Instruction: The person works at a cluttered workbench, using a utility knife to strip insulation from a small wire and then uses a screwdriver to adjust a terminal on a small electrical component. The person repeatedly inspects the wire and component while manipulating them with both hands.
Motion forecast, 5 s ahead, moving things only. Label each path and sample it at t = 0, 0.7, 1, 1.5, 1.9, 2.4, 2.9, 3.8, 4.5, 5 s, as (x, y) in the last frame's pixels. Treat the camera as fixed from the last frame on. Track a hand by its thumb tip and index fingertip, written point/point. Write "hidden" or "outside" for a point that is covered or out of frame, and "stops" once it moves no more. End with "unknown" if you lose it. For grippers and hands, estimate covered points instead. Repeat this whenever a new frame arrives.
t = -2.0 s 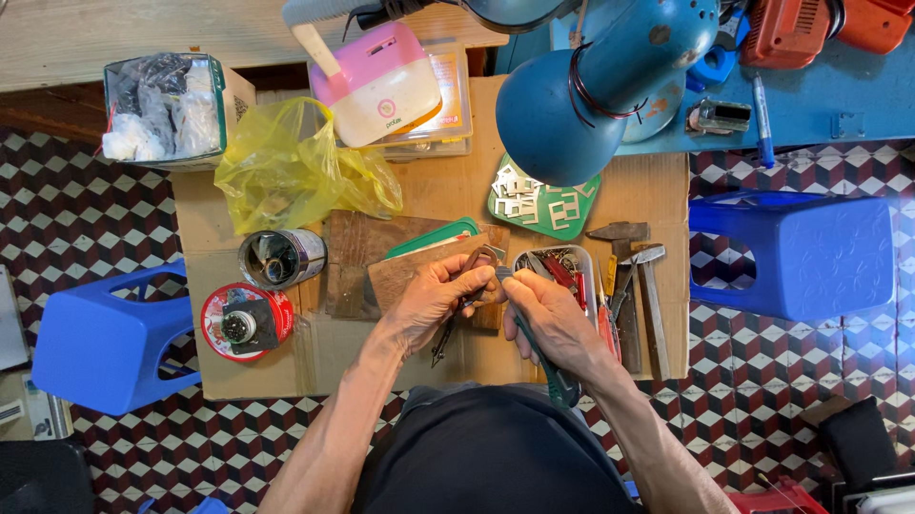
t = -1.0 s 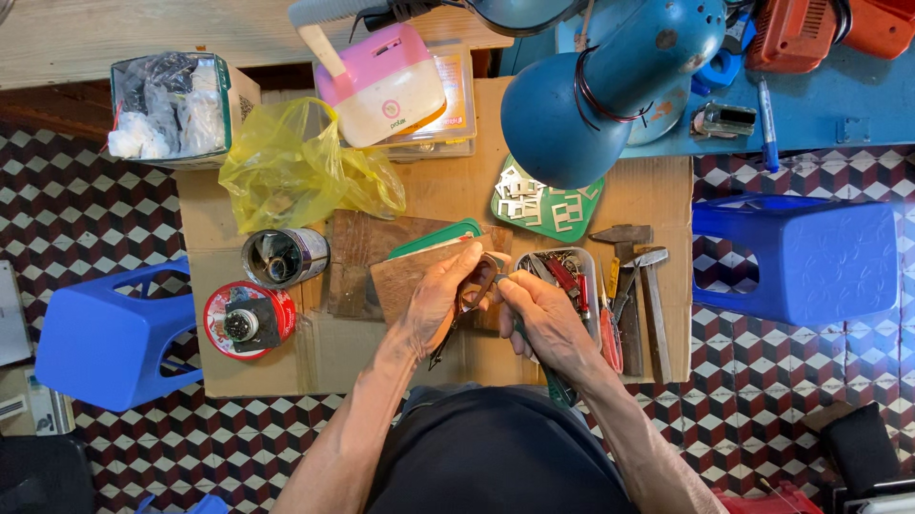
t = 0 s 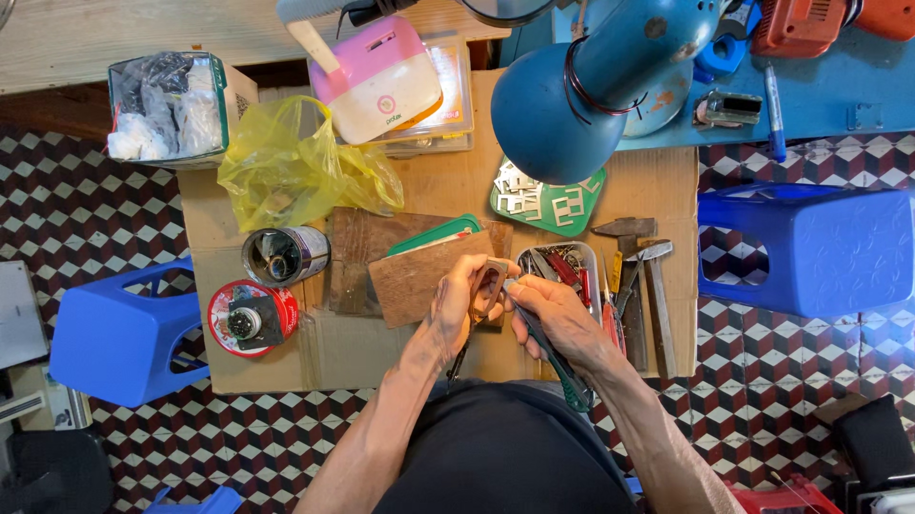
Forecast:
left hand: (477, 255)/(514, 272) (481, 250)/(513, 263) (482, 253)/(508, 276) (481, 250)/(507, 268) (478, 251)/(502, 258) (475, 250)/(499, 257) (487, 254)/(498, 263) (487, 254)/(501, 260) (484, 259)/(498, 260) (486, 261)/(496, 268)

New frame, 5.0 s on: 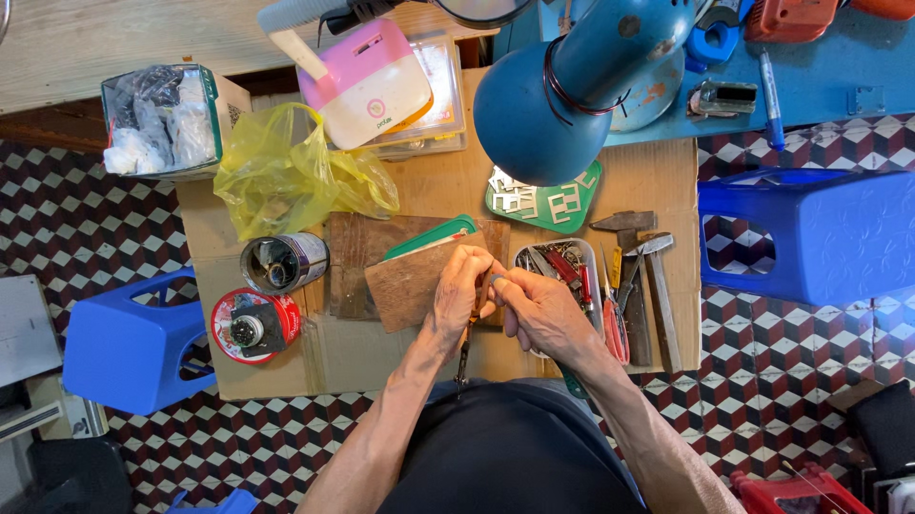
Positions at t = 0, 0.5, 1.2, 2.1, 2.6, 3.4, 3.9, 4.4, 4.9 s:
brown looped component with dark wire-like tail: (476, 303) (473, 293) (478, 267) (443, 255) (456, 261) (470, 264) stops
green and black utility knife: (546, 344) (553, 343) (536, 315) (450, 294) (463, 302) (495, 338) stops
left hand: (482, 260)/(492, 266) (462, 249)/(496, 248) (500, 271)/(499, 263) (469, 260)/(457, 245) (482, 270)/(476, 258) (499, 277)/(498, 271) stops
right hand: (500, 280)/(500, 310) (516, 271)/(509, 299) (513, 272)/(503, 283) (469, 273)/(459, 268) (506, 266)/(501, 255) (508, 257)/(503, 256) stops

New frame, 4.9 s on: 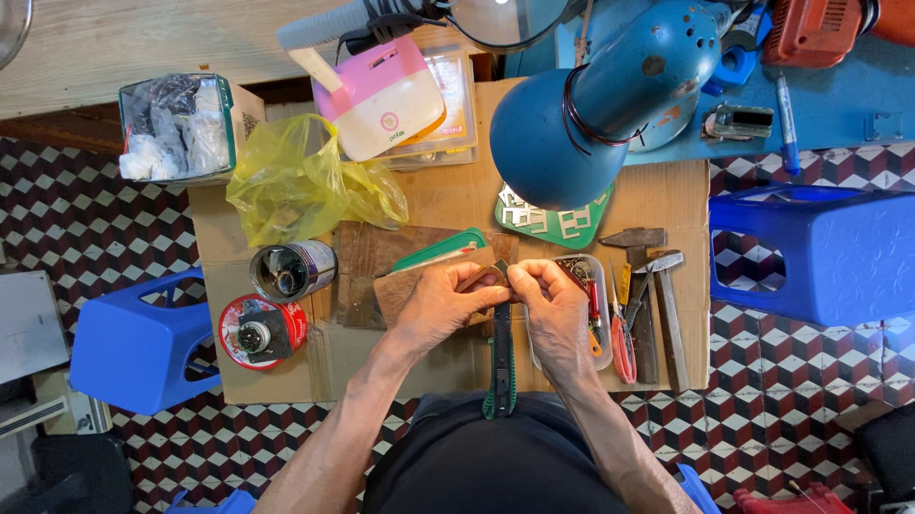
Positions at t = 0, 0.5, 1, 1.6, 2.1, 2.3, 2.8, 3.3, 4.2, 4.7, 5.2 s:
brown looped component with dark wire-like tail: (479, 280) (479, 283) (479, 284) (479, 289) (479, 288) (478, 288) (473, 294) (463, 289) (408, 305) (443, 308) (478, 326)
green and black utility knife: (502, 357) (501, 359) (501, 361) (502, 363) (500, 362) (501, 362) (497, 362) (491, 361) (467, 363) (502, 369) (558, 404)
left hand: (504, 293)/(503, 290) (503, 293)/(503, 292) (505, 298)/(499, 298) (501, 298)/(497, 297) (502, 300)/(496, 300) (499, 297)/(495, 298) (498, 308)/(491, 309) (485, 295)/(485, 292) (436, 298)/(433, 300) (467, 295)/(468, 299) (503, 329)/(503, 327)
right hand: (516, 271)/(509, 271) (527, 273)/(521, 276) (511, 270)/(507, 252) (516, 278)/(507, 271) (517, 286)/(508, 270) (516, 285)/(507, 285) (508, 292)/(505, 298) (508, 292)/(500, 298) (500, 289)/(492, 293) (489, 333)/(480, 330) (540, 374)/(528, 376)

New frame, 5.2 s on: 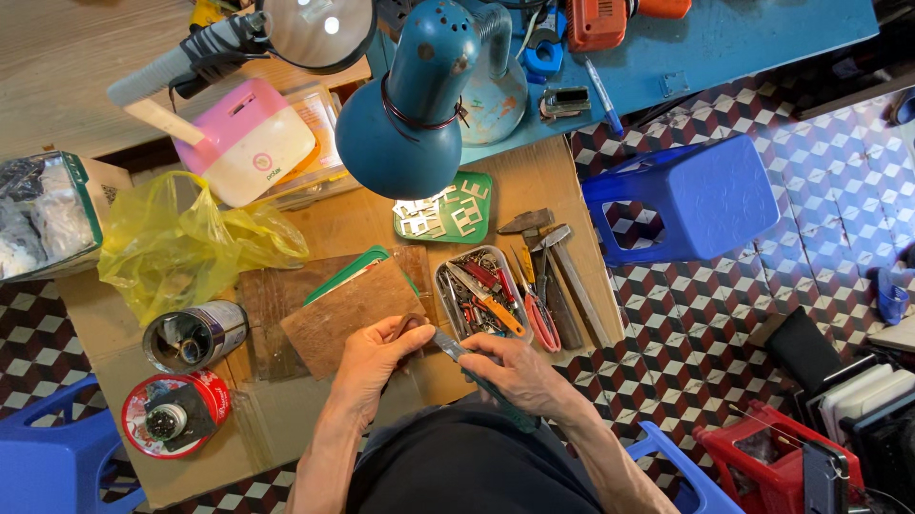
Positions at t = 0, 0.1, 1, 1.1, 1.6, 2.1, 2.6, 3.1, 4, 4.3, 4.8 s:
brown looped component with dark wire-like tail: (400, 334) (341, 348) (374, 343) (381, 337) (391, 313) (393, 305) (392, 286) (389, 302) (387, 308) (376, 305) (379, 309)
green and black utility knife: (486, 380) (522, 387) (471, 314) stops
knife with orange wooden handle: (488, 300) (488, 300) (514, 314) (516, 316) (529, 323) (499, 297) (479, 306) (459, 334) (449, 339) (447, 336) (454, 337)
left hand: (423, 329)/(425, 329) (360, 299)/(366, 301) (360, 310)/(381, 300) (364, 307)/(389, 292) (372, 282)/(402, 263) (388, 272)/(405, 254) (403, 277)/(400, 252) (373, 271)/(399, 251) (367, 274)/(398, 257) (365, 277)/(390, 265) (367, 275)/(388, 279)
right hand: (466, 359)/(459, 367) (500, 369)/(494, 378) (493, 307)/(492, 295) (488, 306)/(486, 296) (513, 312)/(517, 313) (492, 273)/(484, 297) (472, 286)/(456, 271) (430, 295)/(411, 269) (416, 302)/(394, 277) (424, 308)/(395, 276) (420, 306)/(398, 289)

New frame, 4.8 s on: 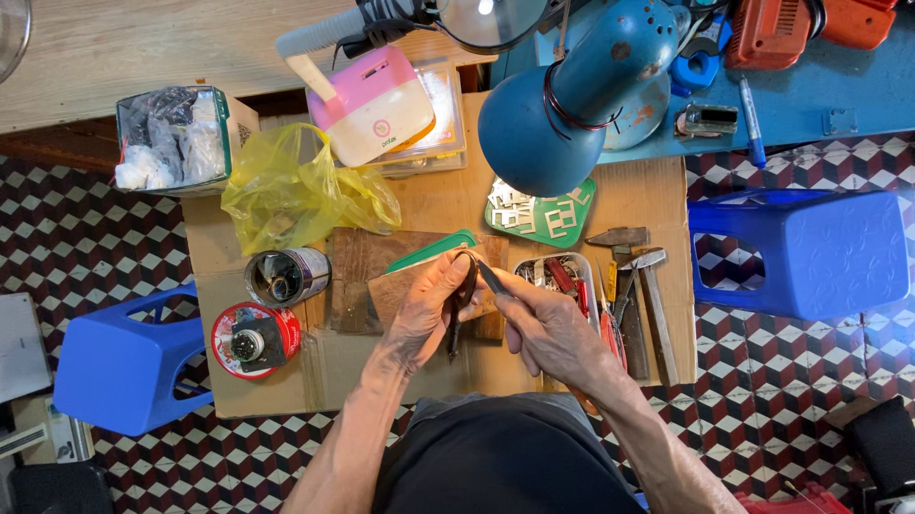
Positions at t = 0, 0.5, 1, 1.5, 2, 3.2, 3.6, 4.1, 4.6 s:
brown looped component with dark wire-like tail: (460, 293) (465, 292) (462, 286) (450, 295) (442, 299) (465, 295) (467, 292) (467, 292) (461, 311)
knife with orange wooden handle: (532, 340) (536, 339) (542, 330) (539, 312) (509, 272) (525, 316) (530, 322) (527, 326) (530, 356)
left hand: (458, 257)/(475, 266) (463, 257)/(481, 260) (469, 263)/(484, 274) (465, 273)/(475, 290) (443, 261)/(459, 259) (461, 258)/(480, 260) (474, 263)/(489, 272) (474, 261)/(488, 270) (486, 284)/(496, 285)
right hand: (502, 300)/(481, 277) (509, 295)/(492, 264) (511, 302)/(492, 275) (505, 297)/(492, 291) (479, 268)/(512, 294) (484, 284)/(476, 274) (500, 298)/(489, 274) (495, 305)/(483, 282) (512, 317)/(499, 299)

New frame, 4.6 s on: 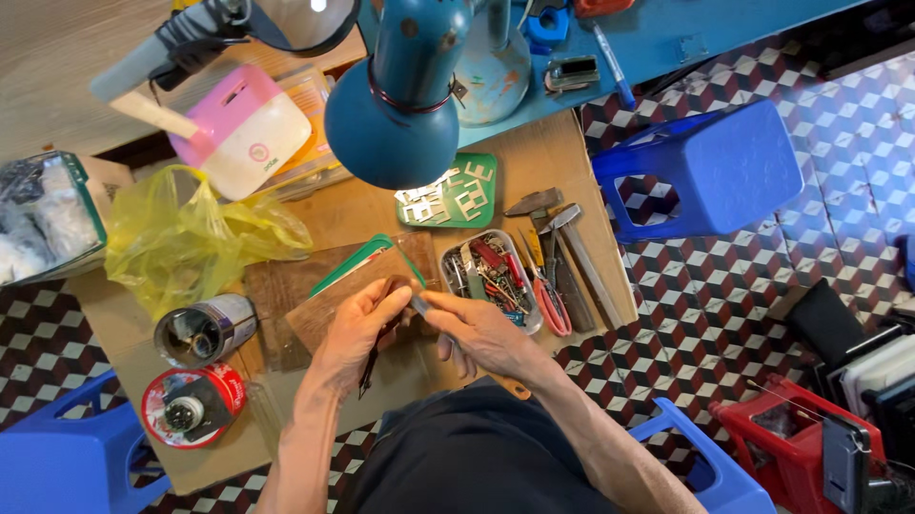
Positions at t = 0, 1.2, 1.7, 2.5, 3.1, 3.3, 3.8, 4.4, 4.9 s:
brown looped component with dark wire-like tail: (386, 326) (401, 284) (402, 279) (396, 275) (399, 276) (395, 277) (414, 263) (419, 262) (431, 266)
knife with orange wooden handle: (469, 347) (459, 304) (457, 284) (411, 248) (442, 285) (452, 297) (475, 325) (477, 329) (485, 320)
left hand: (402, 291)/(416, 289) (420, 277)/(420, 277) (423, 277)/(419, 266) (420, 280)/(409, 259) (423, 279)/(415, 260) (423, 276)/(416, 261) (428, 266)/(437, 268) (434, 265)/(441, 263) (441, 270)/(447, 265)
right hand: (439, 316)/(426, 301) (533, 226)/(541, 212) (478, 226)/(469, 221) (448, 268)/(445, 256) (446, 267)/(445, 257) (444, 269)/(437, 255) (448, 249)/(428, 233) (447, 246)/(441, 241) (455, 242)/(452, 248)

